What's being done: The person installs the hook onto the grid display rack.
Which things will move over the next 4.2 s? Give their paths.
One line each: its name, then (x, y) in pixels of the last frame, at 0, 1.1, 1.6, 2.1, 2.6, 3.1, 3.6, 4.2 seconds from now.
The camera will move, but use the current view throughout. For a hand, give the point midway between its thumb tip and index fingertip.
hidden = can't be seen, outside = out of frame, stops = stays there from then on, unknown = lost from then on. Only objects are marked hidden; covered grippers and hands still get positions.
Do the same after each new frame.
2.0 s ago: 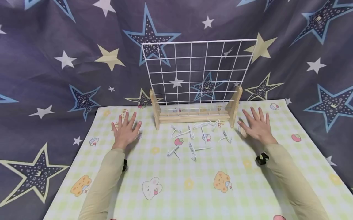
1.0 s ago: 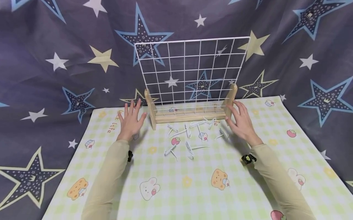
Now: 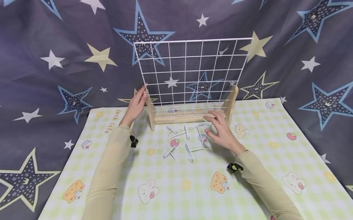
white wire hook: (190, 152) (190, 152) (187, 154) (189, 148) (187, 146) (187, 143) (186, 141) (188, 133)
right hand: (200, 124) (184, 145) (183, 148) (186, 145) (187, 143) (186, 143) (184, 139) (186, 130)

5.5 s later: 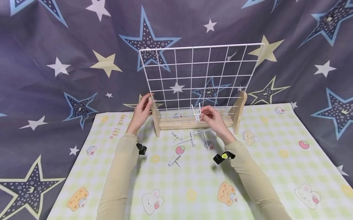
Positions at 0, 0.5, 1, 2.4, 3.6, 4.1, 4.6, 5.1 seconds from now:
white wire hook: (197, 114) (199, 104) (197, 96) stops
right hand: (196, 113) (197, 106) (196, 97) (197, 107) (197, 122) (199, 125) (200, 129) (199, 133)

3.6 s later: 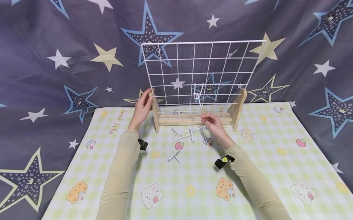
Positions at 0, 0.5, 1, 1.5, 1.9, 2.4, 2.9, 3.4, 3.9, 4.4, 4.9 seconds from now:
white wire hook: (202, 130) (202, 130) (202, 130) (200, 131) (201, 131) (203, 131) (208, 128) (210, 122) (215, 111) (216, 96) (217, 84)
right hand: (197, 119) (198, 122) (199, 126) (199, 130) (200, 130) (202, 130) (206, 127) (209, 122) (213, 110) (214, 96) (215, 83)

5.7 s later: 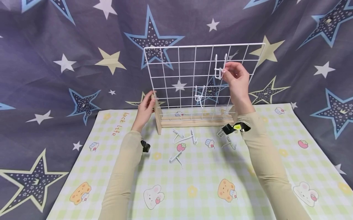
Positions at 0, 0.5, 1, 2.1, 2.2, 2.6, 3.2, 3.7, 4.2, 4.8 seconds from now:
right hand: (218, 69) (216, 73) (216, 79) (208, 104) (206, 107) (201, 116) (193, 125) (185, 130) (190, 133) (195, 132)

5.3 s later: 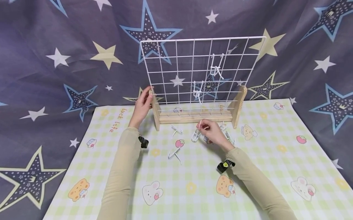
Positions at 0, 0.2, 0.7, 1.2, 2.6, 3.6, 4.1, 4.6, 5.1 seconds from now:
white wire hook: (196, 134) (197, 135) (197, 134) (197, 135) (195, 142) (194, 140) (190, 128) (180, 113) (171, 110)
right hand: (193, 129) (193, 130) (193, 131) (192, 133) (193, 140) (191, 138) (186, 126) (180, 113) (172, 109)

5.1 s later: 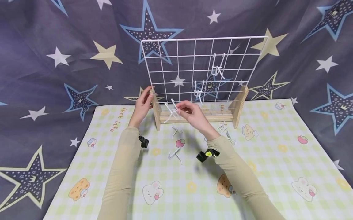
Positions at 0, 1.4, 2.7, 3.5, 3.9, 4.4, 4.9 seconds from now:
white wire hook: (172, 111) (185, 71) stops
left hand: (149, 90) (149, 90) (148, 91) (148, 90) (148, 90) (145, 95) (143, 105)
right hand: (173, 109) (184, 70) (184, 74) (195, 94) (205, 100) (218, 106) (232, 102)

